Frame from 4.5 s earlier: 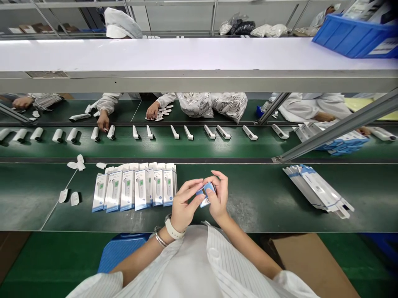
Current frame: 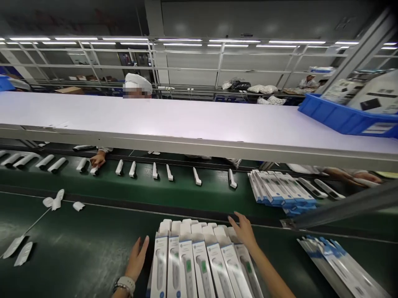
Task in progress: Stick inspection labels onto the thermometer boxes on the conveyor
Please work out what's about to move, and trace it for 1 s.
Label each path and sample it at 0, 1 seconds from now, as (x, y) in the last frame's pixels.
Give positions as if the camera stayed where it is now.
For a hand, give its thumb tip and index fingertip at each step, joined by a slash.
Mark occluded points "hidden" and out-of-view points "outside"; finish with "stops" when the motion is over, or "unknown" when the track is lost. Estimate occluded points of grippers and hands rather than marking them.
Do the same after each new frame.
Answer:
white thermometer: (233, 179) (219, 178)
right hand: (228, 218)/(231, 212) (211, 175)/(215, 174)

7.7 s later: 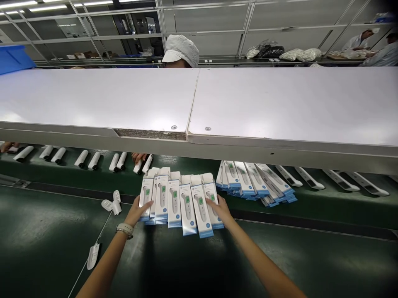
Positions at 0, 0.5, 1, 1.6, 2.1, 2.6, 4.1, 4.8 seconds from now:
stack of open-ended thermometer boxes: (180, 202) (173, 182) (166, 180) (152, 183) (146, 184) (140, 178) (122, 170) hidden

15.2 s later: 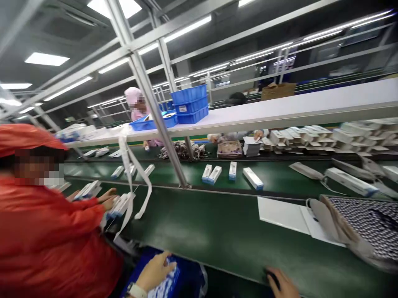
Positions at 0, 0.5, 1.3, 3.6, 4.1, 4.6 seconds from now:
group of four closed thermometer boxes: (229, 174) (224, 176) (222, 182) hidden (200, 223) (200, 223)
short white label strip: hidden hidden hidden hidden (154, 200) (160, 193)
left hand: (174, 258)/(173, 254) (208, 176)/(199, 169) (219, 179)/(210, 174) (145, 202)/(150, 202) (159, 205)/(163, 202) (145, 219)/(149, 216)
right hand: (262, 264)/(260, 259) (245, 180)/(254, 177) (231, 178)/(234, 178) unknown

